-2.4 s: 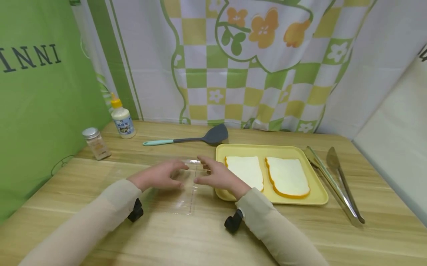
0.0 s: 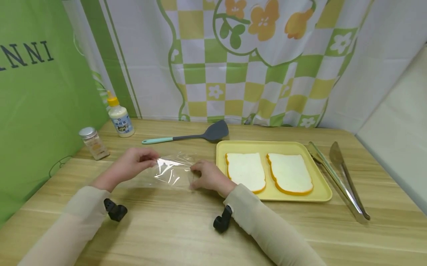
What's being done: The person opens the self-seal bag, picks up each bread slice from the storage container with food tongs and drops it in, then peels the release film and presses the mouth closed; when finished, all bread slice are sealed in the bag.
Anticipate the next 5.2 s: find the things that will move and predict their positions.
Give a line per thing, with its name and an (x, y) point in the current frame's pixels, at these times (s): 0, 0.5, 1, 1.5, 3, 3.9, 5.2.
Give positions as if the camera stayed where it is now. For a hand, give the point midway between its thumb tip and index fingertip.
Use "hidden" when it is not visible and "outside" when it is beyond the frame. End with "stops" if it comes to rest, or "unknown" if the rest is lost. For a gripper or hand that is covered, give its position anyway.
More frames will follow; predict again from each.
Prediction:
metal food tongs: (341, 180) (341, 180) (341, 180) (341, 180) (329, 166) (285, 171) (249, 179)
white bread slice with orange crust: (247, 172) (247, 172) (247, 172) (247, 172) (247, 172) (247, 172) (234, 164)
left hand: (162, 161) (172, 168) (172, 170) (172, 170) stops
right hand: (193, 177) (201, 165) (272, 153) (348, 161) (328, 163) (284, 169) (250, 177)

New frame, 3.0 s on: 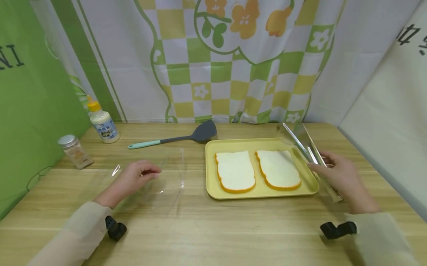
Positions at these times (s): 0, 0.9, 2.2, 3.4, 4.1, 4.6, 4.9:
clear self-seal plastic bag: (145, 180) (144, 181) (146, 183) (148, 182) (158, 182) (163, 183) (168, 183)
metal food tongs: (314, 160) (272, 167) (237, 178) (248, 170) (243, 185) (241, 183) (235, 186)
white bread slice with orange crust: (236, 171) (236, 171) (222, 163) (222, 159) (205, 180) (204, 177) (198, 180)
left hand: (163, 173) (162, 174) (163, 176) (165, 172) (177, 172) (181, 175) (185, 173)
right hand: (313, 157) (272, 165) (239, 175) (255, 170) (242, 184) (242, 182) (236, 185)

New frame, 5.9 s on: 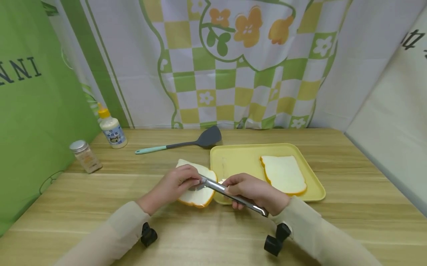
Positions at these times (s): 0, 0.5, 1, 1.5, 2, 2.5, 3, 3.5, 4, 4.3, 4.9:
clear self-seal plastic bag: (187, 186) (188, 186) (188, 188) (188, 191) (192, 195) (197, 189) stops
metal food tongs: (225, 191) (224, 190) (220, 193) (220, 192) (220, 192) (218, 192) (213, 191) stops
white bread slice with orange crust: (194, 184) (192, 184) (186, 191) (186, 192) (186, 182) (187, 182) (180, 180) (181, 181) (181, 179) (181, 178) (187, 183)
left hand: (204, 181) (200, 172) (197, 171) (207, 174) (200, 181) (202, 170) (209, 175) (206, 177) (206, 175) (207, 175) (198, 172)
right hand: (226, 191) (225, 191) (223, 194) (222, 192) (221, 191) (219, 191) (215, 190) stops

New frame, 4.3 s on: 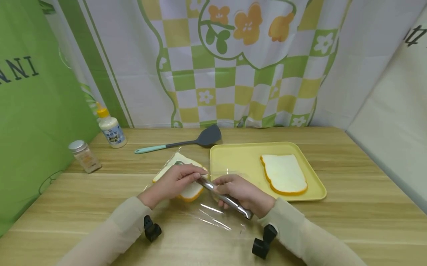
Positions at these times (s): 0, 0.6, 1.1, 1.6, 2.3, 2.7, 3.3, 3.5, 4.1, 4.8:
clear self-seal plastic bag: (199, 189) (199, 188) (199, 186) (196, 182) (182, 178) stops
metal food tongs: (212, 188) (215, 189) (225, 189) (245, 187) (286, 176) (319, 168) (328, 171) (330, 170) (324, 170) (312, 159)
white bread slice with orange crust: (180, 178) (186, 182) (187, 184) (182, 182) (164, 176) (160, 177) (166, 180) stops
white bread slice with orange crust: (284, 174) (284, 174) (284, 174) (284, 174) (284, 174) (284, 174) (284, 174) (284, 174) (284, 174) (273, 169)
left hand: (207, 175) (198, 172) (194, 170) (185, 163) (164, 157) (161, 158) (167, 163) (169, 165) stops
right hand: (215, 188) (216, 187) (226, 189) (246, 185) (289, 177) (321, 167) (330, 169) (331, 169) (326, 168) (311, 157)

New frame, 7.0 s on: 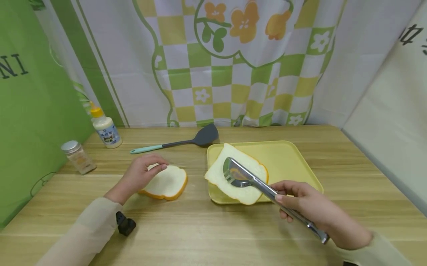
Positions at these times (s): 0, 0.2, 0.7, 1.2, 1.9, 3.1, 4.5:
clear self-seal plastic bag: (179, 183) (180, 183) (182, 185) (186, 187) (192, 188) (199, 193) (198, 188)
metal food tongs: (272, 194) (269, 200) (260, 206) (242, 200) (230, 198) (209, 193) (220, 190)
white bread slice with orange crust: (163, 183) (163, 183) (163, 183) (163, 183) (163, 183) (178, 203) (174, 199)
white bread slice with orange crust: (237, 174) (235, 181) (224, 191) (208, 190) (197, 189) (183, 184) (181, 186)
left hand: (171, 165) (171, 167) (174, 169) (180, 169) (185, 172) (196, 175) (177, 165)
right hand: (272, 192) (270, 198) (262, 204) (245, 201) (233, 199) (210, 192) (224, 189)

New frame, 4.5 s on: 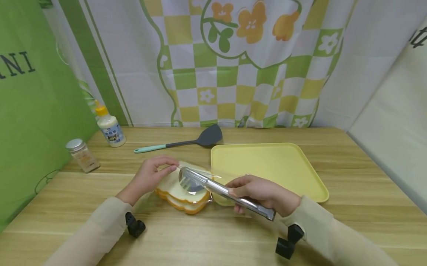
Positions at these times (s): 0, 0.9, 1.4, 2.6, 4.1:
clear self-seal plastic bag: (202, 189) (200, 189) (201, 188) (196, 184) (195, 182)
metal food tongs: (224, 191) (242, 194) (239, 190) (281, 186) (338, 174)
white bread slice with orange crust: (184, 186) (183, 185) (182, 182) (179, 179) (178, 178)
left hand: (181, 166) (187, 168) (187, 173) (176, 163) (172, 164)
right hand: (228, 191) (242, 192) (241, 190) (282, 186) (335, 169)

